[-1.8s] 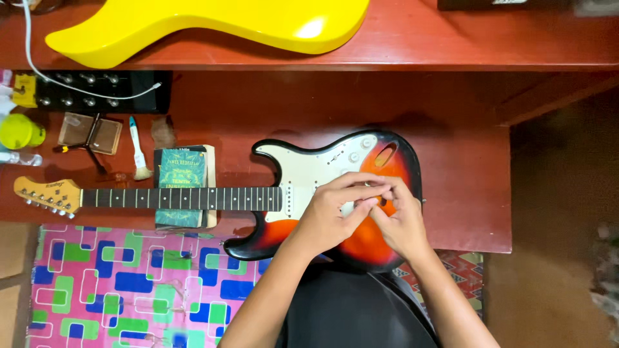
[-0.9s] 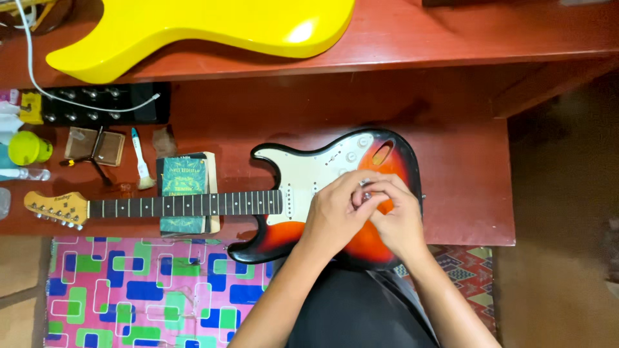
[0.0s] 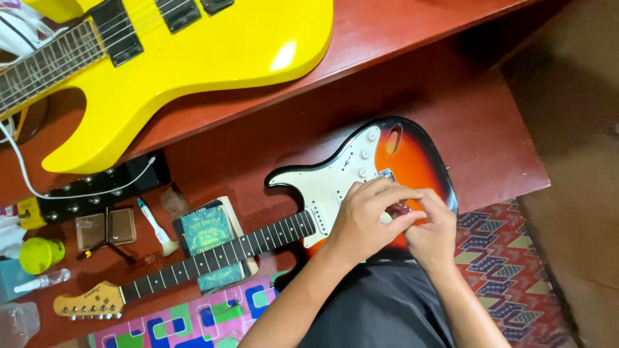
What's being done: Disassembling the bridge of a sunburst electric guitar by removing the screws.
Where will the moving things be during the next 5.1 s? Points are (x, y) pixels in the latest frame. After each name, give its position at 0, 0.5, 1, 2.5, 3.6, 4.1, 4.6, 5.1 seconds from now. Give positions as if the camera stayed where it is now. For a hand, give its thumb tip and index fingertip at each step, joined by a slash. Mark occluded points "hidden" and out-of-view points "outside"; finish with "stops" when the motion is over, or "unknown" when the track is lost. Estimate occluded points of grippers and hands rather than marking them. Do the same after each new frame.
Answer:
red-handled screwdriver: (399, 208) (393, 196) (398, 182) (400, 171) (407, 176) (416, 169) (409, 175) (415, 170)
left hand: (419, 210)/(418, 194) (400, 205)/(398, 193) (401, 195)/(406, 179) (420, 180)/(411, 166) (423, 176)/(410, 168) (421, 180)/(417, 170) (415, 181)/(410, 175) (383, 189)/(391, 176)
right hand: (393, 204)/(394, 194) (398, 200)/(398, 181) (404, 193)/(405, 172) (407, 182)/(400, 165) (400, 185)/(399, 176) (411, 184)/(401, 162) (410, 190)/(400, 164) (413, 183)/(409, 150)

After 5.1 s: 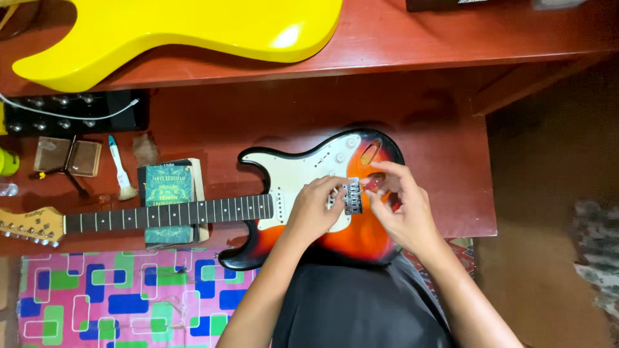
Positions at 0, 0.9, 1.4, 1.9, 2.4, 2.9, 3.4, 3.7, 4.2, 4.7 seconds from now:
red-handled screwdriver: (373, 184) (376, 204) (377, 213) (378, 214) (379, 214) (380, 211) (379, 211) (378, 212) (379, 206) (378, 185)
left hand: (342, 193)/(353, 184) (343, 203)/(343, 201) (351, 211)/(348, 198) (351, 210)/(348, 199) (346, 205)/(349, 200) (346, 203)/(347, 201) (345, 202)/(348, 200) (347, 201)/(349, 197) (345, 198)/(344, 194) (350, 207)/(351, 209)
right hand: (369, 195)/(373, 164) (422, 177)/(411, 173) (361, 217)/(362, 205) (362, 215)/(363, 207) (362, 217)/(364, 209) (362, 216)/(363, 208) (361, 216)/(364, 208) (362, 216)/(364, 208) (363, 217)/(366, 186) (363, 191)/(359, 180)

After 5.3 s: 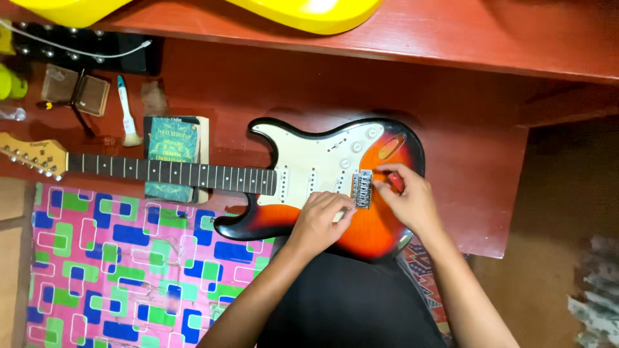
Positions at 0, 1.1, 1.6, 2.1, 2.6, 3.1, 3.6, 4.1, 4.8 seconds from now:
red-handled screwdriver: (396, 182) (172, 150) (74, 160) outside outside (90, 214) (206, 232) (190, 193) (113, 180)
chrome guitar bridge: (363, 189) (363, 189) (363, 189) (363, 189) (363, 189) (363, 189) (363, 189) (375, 187) (138, 195)
small bridge screws: hidden (147, 155) (59, 157) outside outside hidden hidden hidden hidden
left hand: (352, 210)/(353, 210) (140, 155)/(148, 147) (62, 157)/(70, 149) outside outside outside (192, 239)/(203, 240) (181, 202)/(199, 201) (126, 196)/(134, 190)
right hand: (375, 188)/(376, 171) (151, 158)/(165, 155) (50, 167)/(57, 161) outside outside outside/(4, 199) (225, 239)/(237, 222) (365, 193)/(387, 193) (139, 209)/(160, 189)

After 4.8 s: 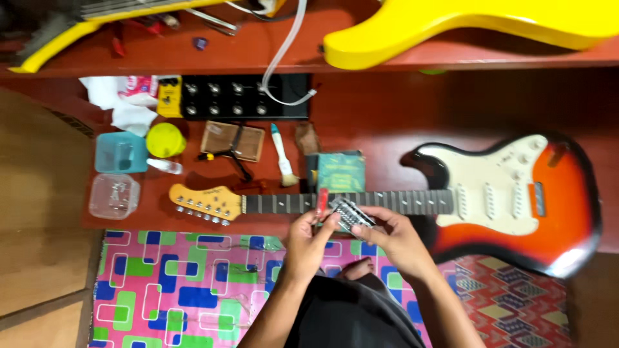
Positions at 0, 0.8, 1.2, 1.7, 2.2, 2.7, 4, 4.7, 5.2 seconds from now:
red-handled screwdriver: (321, 205) (234, 133) (227, 146) (228, 159) (222, 155) (204, 138) (280, 153) (526, 248) (497, 250)
chrome guitar bridge: (351, 216) (255, 144) (236, 135) (250, 133) (257, 130) stops
black Y-shaped wrench: (232, 152) hidden hidden (241, 179) (233, 177) hidden (222, 175) stops
left hand: (341, 218)/(339, 213) (231, 147)/(228, 147) (223, 153)/(223, 156) (226, 169)/(216, 160) (224, 165)/(216, 163) (209, 152)/(200, 146) (269, 157)/(275, 155) (473, 253)/(473, 251) (453, 235)/(456, 224)
right hand: (356, 229)/(358, 211) (260, 150)/(270, 143) (242, 135)/(258, 130) (253, 138)/(265, 133) (205, 136)/(212, 131) (250, 144)/(261, 130) (291, 178)/(297, 168) (520, 244)/(495, 241) (504, 247)/(494, 241)

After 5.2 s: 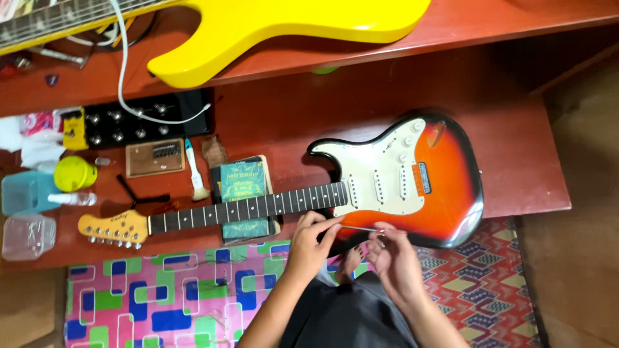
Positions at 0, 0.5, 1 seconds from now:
red-handled screwdriver: (379, 232) (483, 226) (455, 192)
left hand: (338, 224)/(343, 213) (345, 223)/(340, 200) (364, 222)/(354, 206)
right hand: (387, 228)/(379, 224) (483, 216)/(462, 226) (448, 181)/(436, 198)

